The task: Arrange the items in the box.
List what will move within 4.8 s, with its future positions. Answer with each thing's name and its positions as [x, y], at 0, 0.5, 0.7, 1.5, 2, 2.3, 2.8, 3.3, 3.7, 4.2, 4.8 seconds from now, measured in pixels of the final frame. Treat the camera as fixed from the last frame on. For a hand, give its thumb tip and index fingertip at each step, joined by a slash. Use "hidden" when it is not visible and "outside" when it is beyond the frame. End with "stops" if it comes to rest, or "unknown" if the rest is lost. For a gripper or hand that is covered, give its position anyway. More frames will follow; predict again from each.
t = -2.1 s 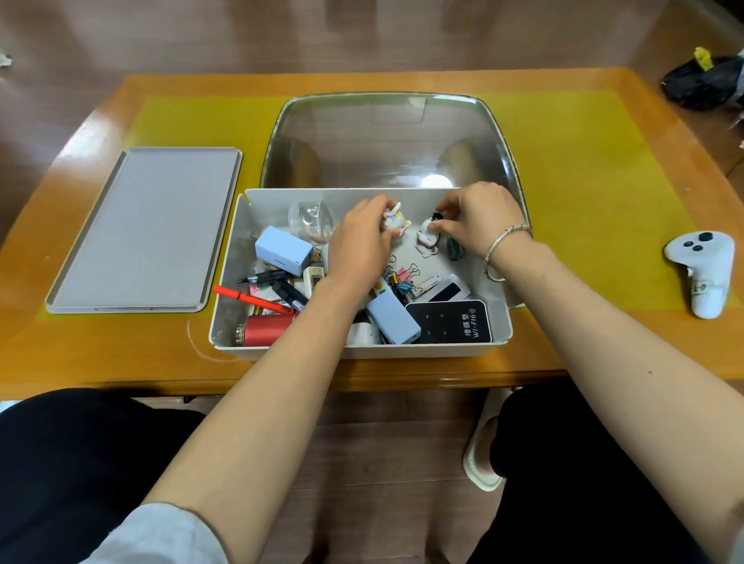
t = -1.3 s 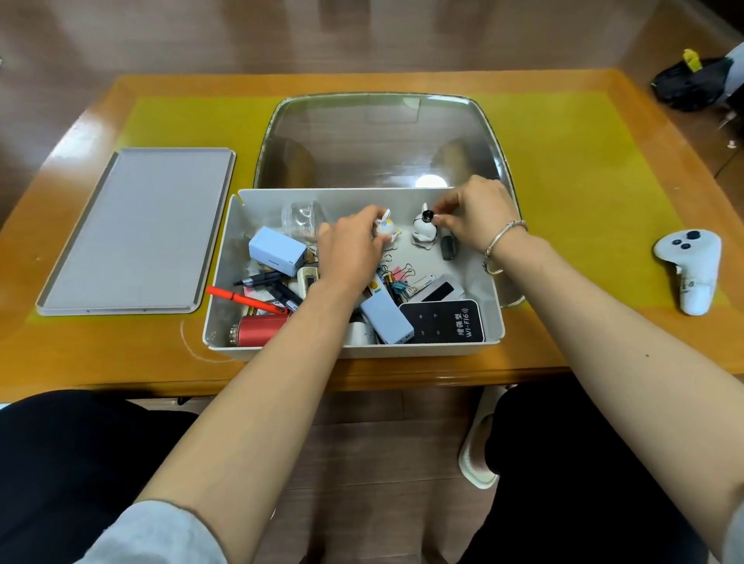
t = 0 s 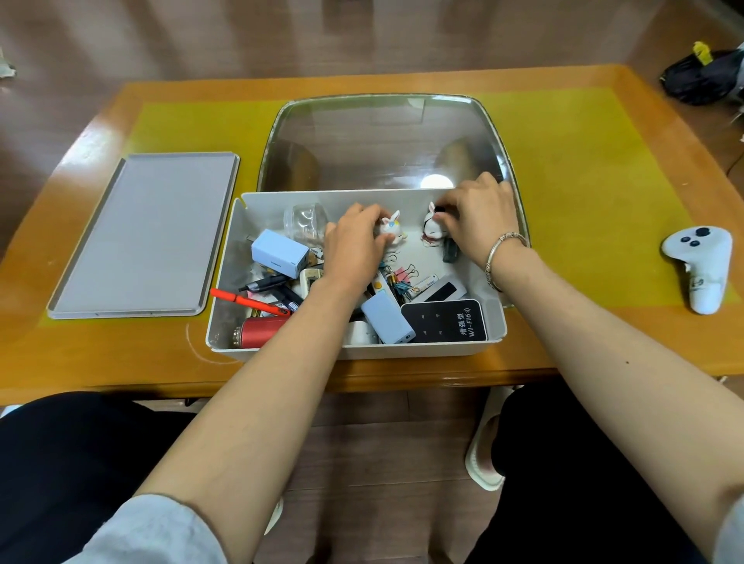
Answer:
white rabbit figurine with colorful crown: [389, 229] [403, 223] [410, 224] stops
left hand: [391, 233]/[388, 218] [393, 226]/[395, 209] [400, 227]/[397, 213] [409, 224]/[404, 208] [398, 215]/[398, 201] [445, 261]/[440, 261] [451, 269]/[453, 242] [416, 260]/[417, 251] [418, 261]/[417, 235] [419, 262]/[417, 233] [446, 269]/[457, 242]
right hand: [435, 207]/[438, 201] [433, 209]/[438, 202] [435, 208]/[438, 201] [439, 208]/[437, 200] [465, 206]/[472, 185] [471, 217]/[472, 198] [472, 217]/[475, 194] [437, 219]/[434, 197] [437, 218]/[449, 207] [435, 219]/[446, 206] [459, 222]/[465, 196]

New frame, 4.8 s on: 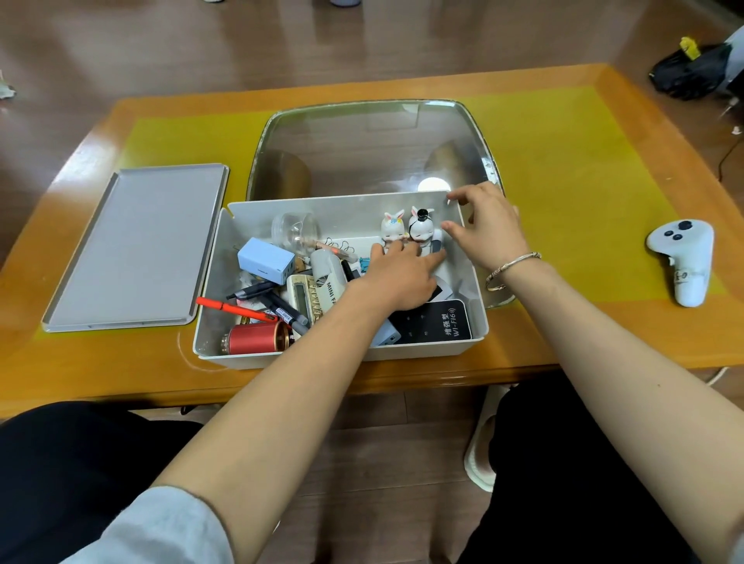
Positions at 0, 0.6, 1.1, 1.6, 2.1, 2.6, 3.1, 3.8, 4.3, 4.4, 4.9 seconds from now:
white rabbit figurine with colorful crown: [393, 228] [393, 228] [393, 228] [397, 226] [402, 224] [409, 225] [407, 225] stops
left hand: [431, 270]/[442, 243] [430, 276]/[443, 263] [408, 247]/[408, 243] [389, 220]/[387, 208] [394, 221]/[389, 207] [401, 222]/[395, 208] [404, 221]/[391, 206] [405, 224]/[391, 210] [409, 222]/[388, 210] [399, 220]/[383, 213] [449, 272]/[431, 266]
right hand: [442, 224]/[447, 198] [449, 217]/[446, 198] [425, 212]/[426, 199] [426, 212]/[427, 206] [439, 214]/[434, 202] [431, 209]/[435, 201] [436, 206]/[437, 202] [433, 208]/[437, 205] [424, 214]/[435, 201] stops

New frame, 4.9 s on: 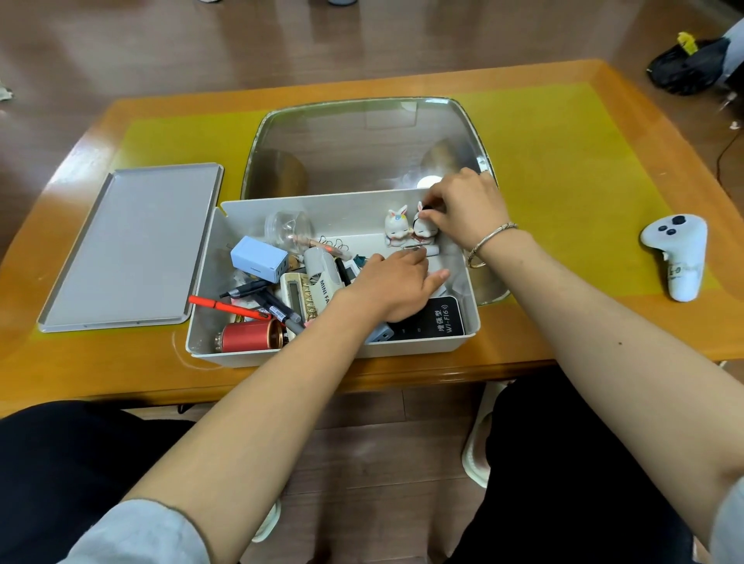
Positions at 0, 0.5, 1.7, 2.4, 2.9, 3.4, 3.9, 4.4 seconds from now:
gray folding mini fan: [322, 278] [322, 278] [322, 278] [322, 278] [322, 278] [322, 278] [322, 278] [280, 284]
left hand: [442, 269]/[424, 263] [450, 278]/[427, 256] [413, 256]/[389, 241] [424, 266]/[402, 248] [427, 269]/[414, 245] [415, 248]/[406, 229] [230, 258]/[215, 235] [222, 295]/[219, 257]
right hand: [418, 207]/[423, 199] [419, 205]/[422, 199] [403, 206]/[412, 195] [434, 214]/[436, 208] [434, 215]/[435, 208] [433, 214]/[433, 208] [356, 260]/[354, 242] [308, 303]/[328, 259]

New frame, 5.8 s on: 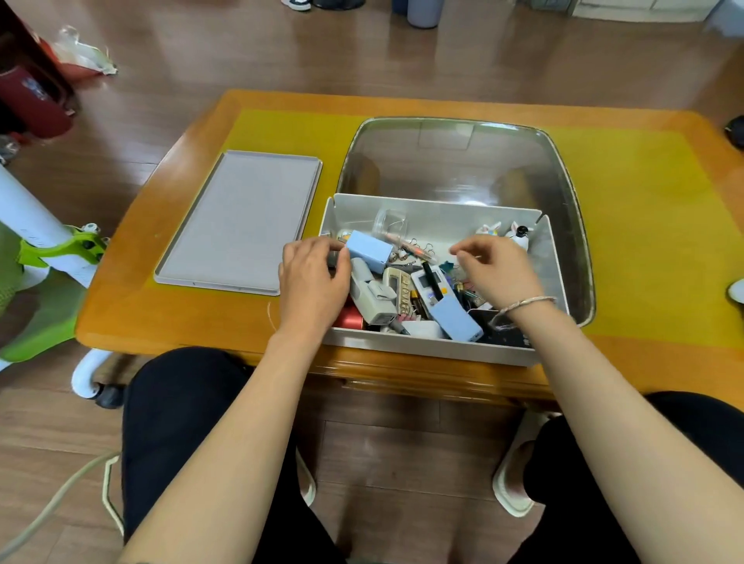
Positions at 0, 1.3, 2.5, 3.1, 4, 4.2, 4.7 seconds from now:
black Wi-Fi device: [502, 329] [495, 335] [531, 272] [539, 269] stops
light blue multiport charger: [456, 319] [456, 319] [435, 298] [502, 303] stops
small gray and black box: hidden hidden [515, 316] [469, 244] [449, 268] stops
left hand: [343, 248]/[338, 244] [321, 262]/[333, 244] [493, 343]/[498, 292] [458, 269]/[441, 234] [507, 348]/[512, 321] [505, 345]/[509, 316] [485, 290]/[500, 269]
right hand: [457, 250]/[447, 251] [464, 315]/[480, 317] [550, 249]/[551, 242] [559, 248]/[557, 243] stops

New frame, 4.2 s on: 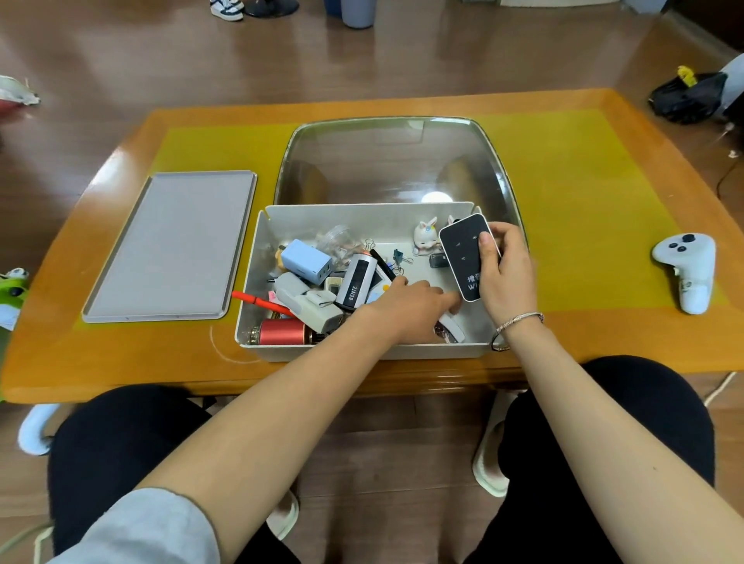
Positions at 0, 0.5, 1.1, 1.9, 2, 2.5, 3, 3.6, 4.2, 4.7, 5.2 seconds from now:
black Wi-Fi device: [467, 256] [469, 255] [468, 255] [467, 257] [467, 257] [466, 257] [474, 241] [462, 248] [447, 271] [440, 270] [457, 285]
light blue multiport charger: [377, 293] [377, 293] [377, 293] [399, 319] [398, 317] hidden hidden hidden hidden hidden hidden
black pen: [382, 266] [382, 266] [382, 266] [421, 307] [420, 306] hidden hidden hidden [426, 315] stops
left hand: [450, 335]/[452, 306] [419, 285]/[432, 263] [363, 262]/[363, 242] [400, 279]/[406, 271] [398, 280]/[414, 271] [436, 313]/[419, 305] [441, 318]/[421, 302] [440, 312]/[424, 295] [428, 299]/[416, 291] [418, 288]/[420, 283] [422, 285]/[415, 299]
right hand: [485, 234]/[485, 228] [487, 232]/[485, 227] [488, 233]/[486, 227] [487, 233]/[485, 228] [486, 233]/[484, 228] [486, 234]/[484, 229] [497, 236]/[500, 209] [477, 246]/[481, 205] [454, 252]/[441, 222] [456, 255]/[450, 227] [455, 299]/[453, 260]

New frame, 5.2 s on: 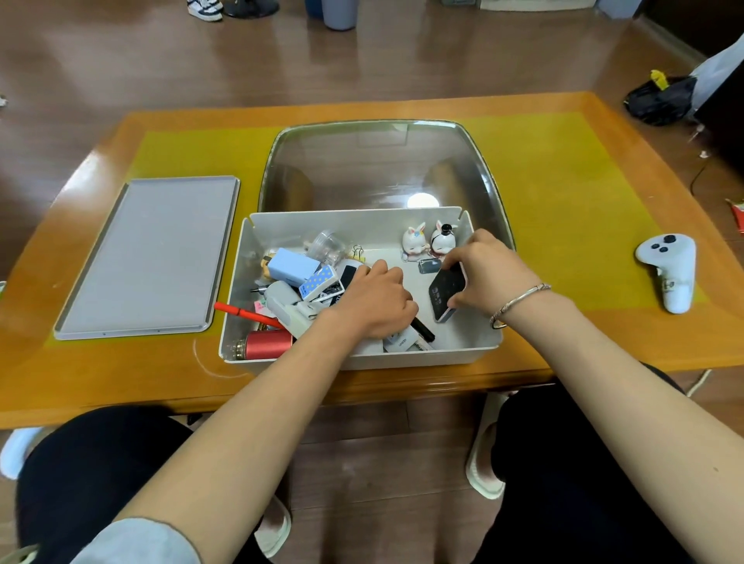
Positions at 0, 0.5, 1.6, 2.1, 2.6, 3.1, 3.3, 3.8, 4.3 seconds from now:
black Wi-Fi device: [448, 291] [446, 284] [424, 282] stops
left hand: [413, 292]/[405, 305] [408, 298]/[403, 306] [425, 317]/[418, 297] [424, 317]/[418, 293] [423, 316]/[417, 294] [423, 314]/[417, 293] [424, 314]/[418, 294] [423, 289]/[410, 261] [428, 260]/[419, 220]
right hand: [445, 305]/[442, 265] [443, 304]/[454, 252] [444, 282]/[435, 279] [436, 327]/[430, 299] [414, 233]/[412, 218] [410, 225]/[415, 224] [409, 225]/[415, 223] [438, 213]/[443, 206] [444, 228]/[443, 217]

